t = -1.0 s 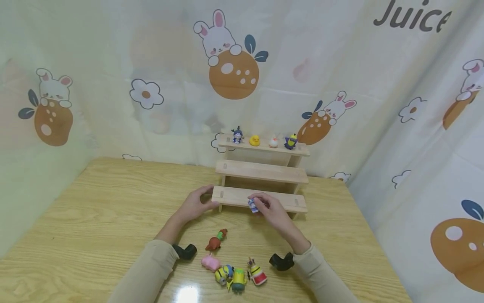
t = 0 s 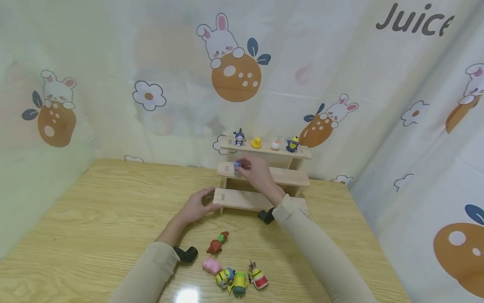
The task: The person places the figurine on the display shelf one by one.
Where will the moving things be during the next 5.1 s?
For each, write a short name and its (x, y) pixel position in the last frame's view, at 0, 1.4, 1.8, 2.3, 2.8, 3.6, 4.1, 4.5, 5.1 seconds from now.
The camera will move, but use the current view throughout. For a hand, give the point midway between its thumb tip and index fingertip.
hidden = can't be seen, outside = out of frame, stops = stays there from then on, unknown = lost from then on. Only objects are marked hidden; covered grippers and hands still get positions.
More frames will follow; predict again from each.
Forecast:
minion figurine with crown and red cape: (259, 277) (259, 277) (259, 277) (255, 267) (250, 234) (249, 236) (250, 235) (249, 235) (254, 204)
right hand: (244, 165) (250, 189) (257, 258) (257, 266) (252, 229) (253, 229) (256, 228) (257, 229) (262, 198)

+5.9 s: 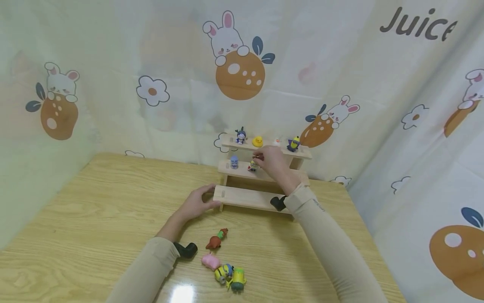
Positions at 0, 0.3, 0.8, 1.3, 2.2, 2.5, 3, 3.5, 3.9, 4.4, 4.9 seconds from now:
fox figurine with green shirt: (217, 240) (217, 240) (217, 240) (217, 240) (217, 240) (214, 245) (219, 236) (235, 222) (236, 223) (234, 223) (238, 220)
right hand: (261, 157) (259, 157) (260, 157) (259, 156) (224, 239) (222, 241) (225, 234) (242, 220) (243, 219) (241, 218) (246, 216)

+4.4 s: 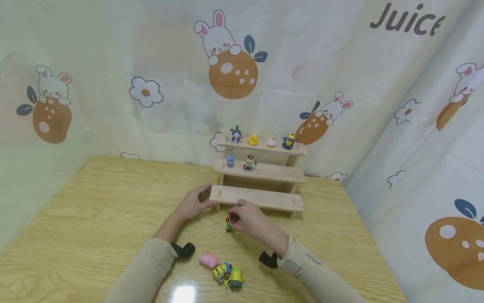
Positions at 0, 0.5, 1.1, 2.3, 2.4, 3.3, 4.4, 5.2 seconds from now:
fox figurine with green shirt: (231, 221) (234, 219) (263, 183) (272, 160) stops
pink pig figurine: (208, 261) (208, 261) (208, 261) (208, 261) (208, 261) (208, 261) hidden (245, 218)
right hand: (238, 217) (242, 214) (270, 179) (280, 155) (280, 155) (254, 175) (211, 258) (247, 216)

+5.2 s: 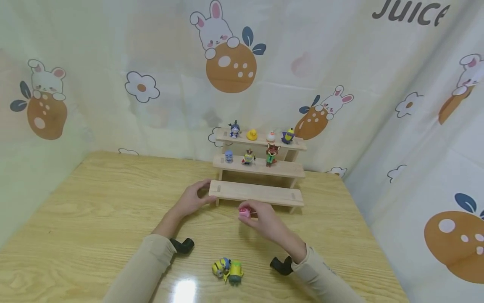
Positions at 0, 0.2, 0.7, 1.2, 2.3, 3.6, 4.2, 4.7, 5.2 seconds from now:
pink pig figurine: (244, 215) (253, 209) (282, 178) (287, 166) stops
yellow and green minion figurine: (235, 271) (235, 271) (235, 271) (235, 271) (235, 271) (235, 269) (250, 234) (252, 213) (244, 195)
right hand: (246, 212) (255, 208) (283, 175) (290, 165) (293, 166) (235, 262) (252, 233) (255, 209) (250, 194)

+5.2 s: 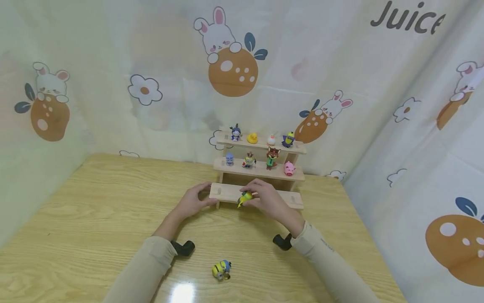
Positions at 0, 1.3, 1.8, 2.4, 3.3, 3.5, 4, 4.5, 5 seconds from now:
yellow and green minion figurine: (245, 198) (240, 193) (234, 188) (228, 189) stops
minion figurine in blue overalls: (222, 269) (222, 269) (222, 269) (222, 269) (222, 269) (222, 269) (222, 269) (218, 270) (231, 239)
right hand: (250, 197) (244, 188) (240, 184) (234, 184) (234, 186) (235, 185) (230, 228) (222, 263) (234, 235)

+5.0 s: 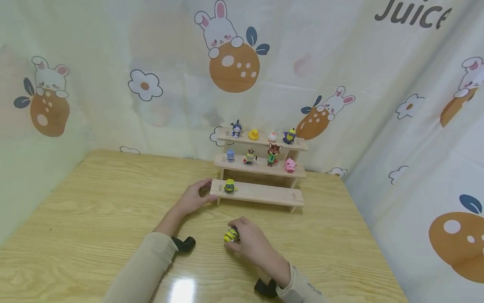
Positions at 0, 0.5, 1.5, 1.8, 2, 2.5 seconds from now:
minion figurine in blue overalls: (231, 236) (245, 213) (250, 187) stops
right hand: (235, 232) (247, 212) (257, 182) stops

